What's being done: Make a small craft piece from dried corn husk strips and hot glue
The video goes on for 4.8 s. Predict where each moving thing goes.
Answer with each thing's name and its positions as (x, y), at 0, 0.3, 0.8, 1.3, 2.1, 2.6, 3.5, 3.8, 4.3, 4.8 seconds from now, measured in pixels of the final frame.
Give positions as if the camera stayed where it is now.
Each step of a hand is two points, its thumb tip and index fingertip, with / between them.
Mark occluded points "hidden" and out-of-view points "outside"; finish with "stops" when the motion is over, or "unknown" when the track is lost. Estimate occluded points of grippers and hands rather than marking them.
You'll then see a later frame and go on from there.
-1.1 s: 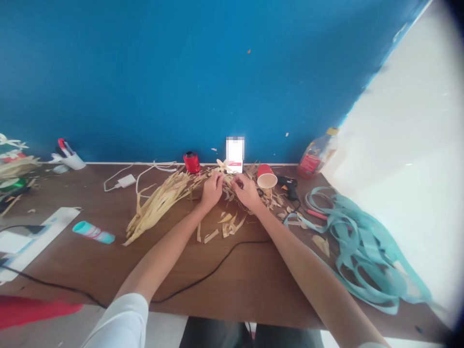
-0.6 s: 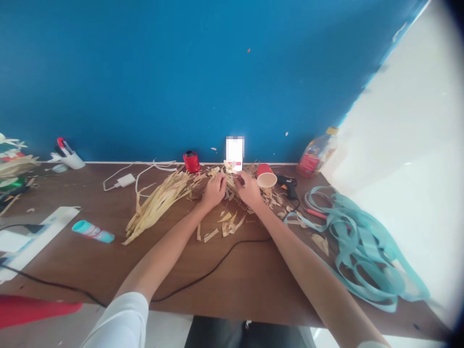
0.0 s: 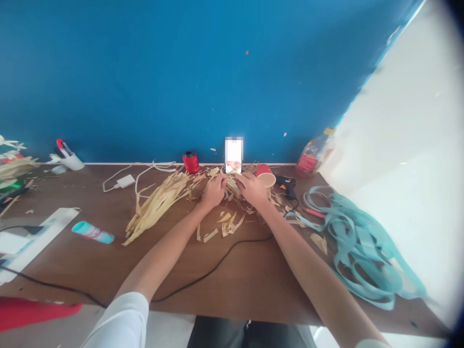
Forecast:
small corn husk flower: (231, 172) (231, 172) (231, 173) (230, 171) (238, 175) (239, 176) (236, 173) (230, 175) (221, 168) (219, 166)
black-handled scissors: hidden hidden hidden hidden hidden hidden (248, 195) (249, 192) (242, 182) (236, 185)
right hand: (238, 180)/(234, 180) (239, 181)/(235, 181) (237, 182)/(234, 181) (237, 183)/(234, 183) (237, 179)/(237, 172) (236, 179)/(237, 175) (247, 177)/(244, 179) (258, 190)/(254, 186) (247, 186)/(245, 176) (227, 180)/(230, 182)

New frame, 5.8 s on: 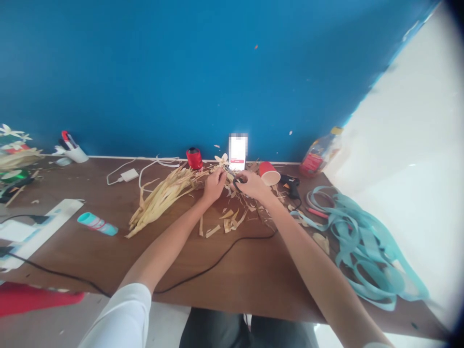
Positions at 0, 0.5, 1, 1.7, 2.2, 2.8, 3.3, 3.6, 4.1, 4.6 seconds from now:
small corn husk flower: (222, 159) (224, 168) (225, 169) (226, 159) (220, 153) (218, 169) stops
left hand: (226, 174)/(226, 177) (228, 177)/(229, 173) (225, 174)/(226, 173) (223, 174)/(224, 176) (219, 172)/(221, 176) (226, 177)/(226, 184) stops
right hand: (235, 183)/(236, 179) (232, 180)/(236, 182) (233, 179)/(237, 182) (229, 182)/(235, 183) (246, 184)/(244, 174) (248, 190)/(237, 180) stops

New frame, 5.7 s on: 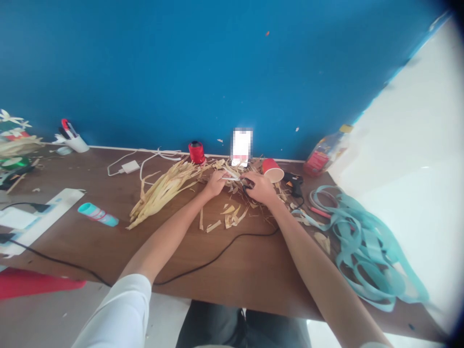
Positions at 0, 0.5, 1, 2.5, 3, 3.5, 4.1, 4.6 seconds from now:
small corn husk flower: (220, 165) (220, 165) (221, 165) (231, 152) (234, 169) (235, 173) (234, 172) (224, 149)
left hand: (229, 175)/(226, 183) (229, 176)/(226, 183) (227, 178)/(228, 183) (228, 168)/(227, 172) (231, 172)/(229, 175) (232, 173)/(229, 176) (231, 173)/(229, 176) (223, 165)/(224, 172)

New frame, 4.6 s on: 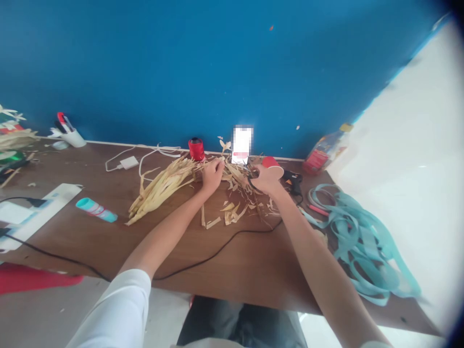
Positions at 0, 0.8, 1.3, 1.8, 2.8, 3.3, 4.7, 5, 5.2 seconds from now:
small corn husk flower: (225, 146) (248, 147) (242, 145) (235, 143) (243, 152) (235, 169) (223, 140) (225, 142) (227, 145)
black-handled scissors: (249, 176) (245, 185) (245, 185) (245, 185) (245, 185) (244, 185) (250, 169) stops
left hand: (223, 162)/(223, 169) (240, 162)/(234, 174) (244, 167)/(238, 178) (238, 160)/(231, 169) (243, 168)/(232, 174) (242, 175)/(233, 179) (234, 161)/(236, 161) (235, 163)/(232, 166) (235, 164)/(232, 167)
right hand: (245, 182)/(251, 171) (250, 172)/(246, 171) unknown

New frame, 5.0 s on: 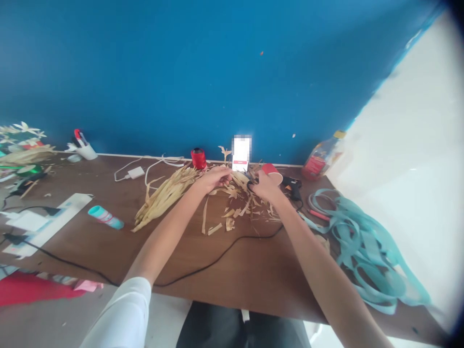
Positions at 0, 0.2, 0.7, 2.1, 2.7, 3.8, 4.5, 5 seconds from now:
small corn husk flower: (225, 152) (226, 154) (235, 171) (231, 165) (231, 168) (233, 164) stops
black-handled scissors: (249, 179) (249, 179) hidden (240, 191) stops
left hand: (235, 171)/(232, 174) (235, 172)/(232, 174) (239, 180)/(237, 184) (233, 180)/(231, 182) stops

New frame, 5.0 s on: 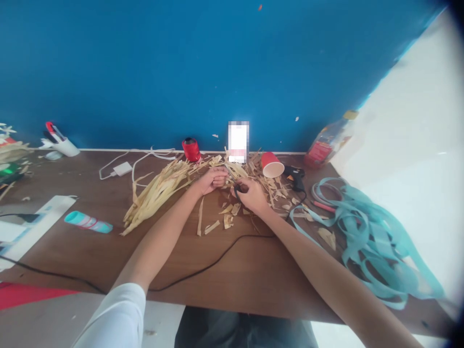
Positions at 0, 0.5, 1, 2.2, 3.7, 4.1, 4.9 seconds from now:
small corn husk flower: (227, 156) (227, 155) (229, 155) (218, 152) (225, 153) (235, 170) (235, 172)
black-handled scissors: (237, 185) (237, 185) (238, 186) (241, 176) stops
left hand: (229, 175)/(226, 175) (229, 174)/(226, 174) (231, 174)/(226, 175) (221, 162)/(218, 167) (228, 162)/(224, 174) (241, 175)/(235, 180) (239, 184)/(238, 187)
right hand: (234, 190)/(234, 189) (235, 191)/(234, 189) (236, 192)/(235, 189) (242, 182)/(251, 172) (243, 186)/(243, 184) (241, 184)/(239, 179) (243, 186)/(241, 184)

